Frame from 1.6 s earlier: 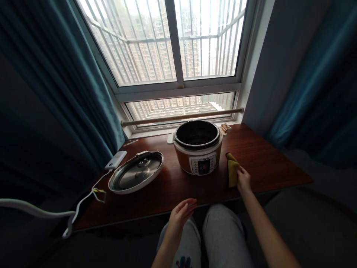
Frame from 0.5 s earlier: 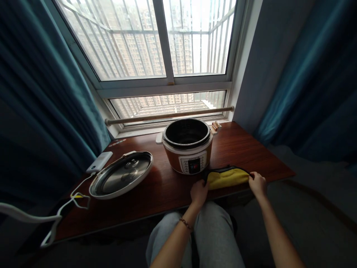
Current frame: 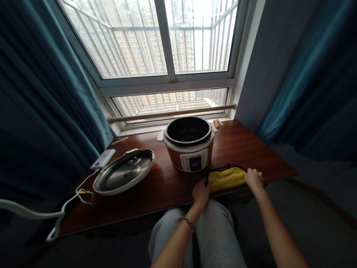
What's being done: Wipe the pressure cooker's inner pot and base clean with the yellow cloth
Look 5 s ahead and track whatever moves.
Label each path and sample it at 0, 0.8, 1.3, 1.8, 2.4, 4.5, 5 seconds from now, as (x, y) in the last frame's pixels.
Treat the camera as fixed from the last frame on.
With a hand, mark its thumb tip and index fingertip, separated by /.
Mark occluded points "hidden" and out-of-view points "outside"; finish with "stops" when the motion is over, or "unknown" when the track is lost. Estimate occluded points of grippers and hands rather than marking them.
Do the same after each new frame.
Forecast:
pressure cooker lid: (124, 171) (124, 171) (124, 171) (124, 171) (124, 171) (121, 176) (126, 179)
left hand: (208, 183)/(207, 183) (213, 182)/(216, 174) (221, 185)/(218, 174) (203, 178)/(205, 166) (160, 138)/(162, 140) unknown
right hand: (247, 173)/(246, 172) (226, 170)/(225, 163) (225, 175)/(229, 165) (231, 172)/(237, 165) (215, 121)/(215, 122) (142, 177)/(143, 181) (160, 189)/(158, 190)

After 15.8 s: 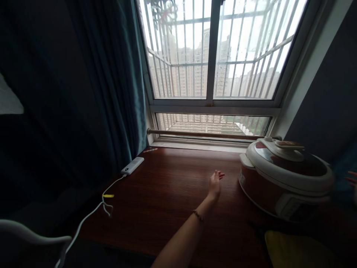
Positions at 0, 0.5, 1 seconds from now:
left hand: (217, 169)/(223, 172) (208, 196)/(218, 199) (207, 197)/(210, 204)

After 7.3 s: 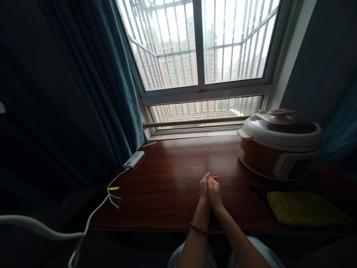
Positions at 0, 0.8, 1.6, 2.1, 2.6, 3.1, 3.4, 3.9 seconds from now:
yellow cloth with black trim: (304, 208) (304, 208) (260, 193) (225, 186) (207, 186) (192, 189) (176, 193) (170, 194)
right hand: (208, 179)/(202, 180) (209, 179)/(205, 184) (236, 177)/(238, 175) (232, 178)/(231, 179) (228, 179)/(226, 179) (227, 178)/(226, 180) (226, 178)/(225, 181) (225, 194)/(222, 196)

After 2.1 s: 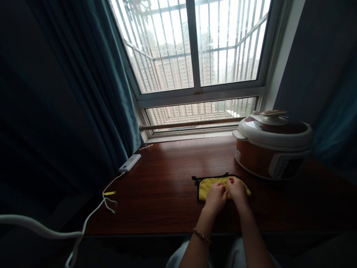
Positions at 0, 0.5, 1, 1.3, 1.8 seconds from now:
yellow cloth with black trim: (221, 188) (203, 188) (188, 192) (173, 196) (166, 197)
left hand: (228, 191)/(229, 193) (219, 186)/(213, 179) (202, 194)/(198, 184) (185, 200)/(183, 188) (177, 203)/(176, 191)
right hand: (229, 179)/(228, 180) (224, 180)/(223, 181) (224, 179)/(223, 181) (223, 179)/(222, 182) (221, 195)/(219, 197)

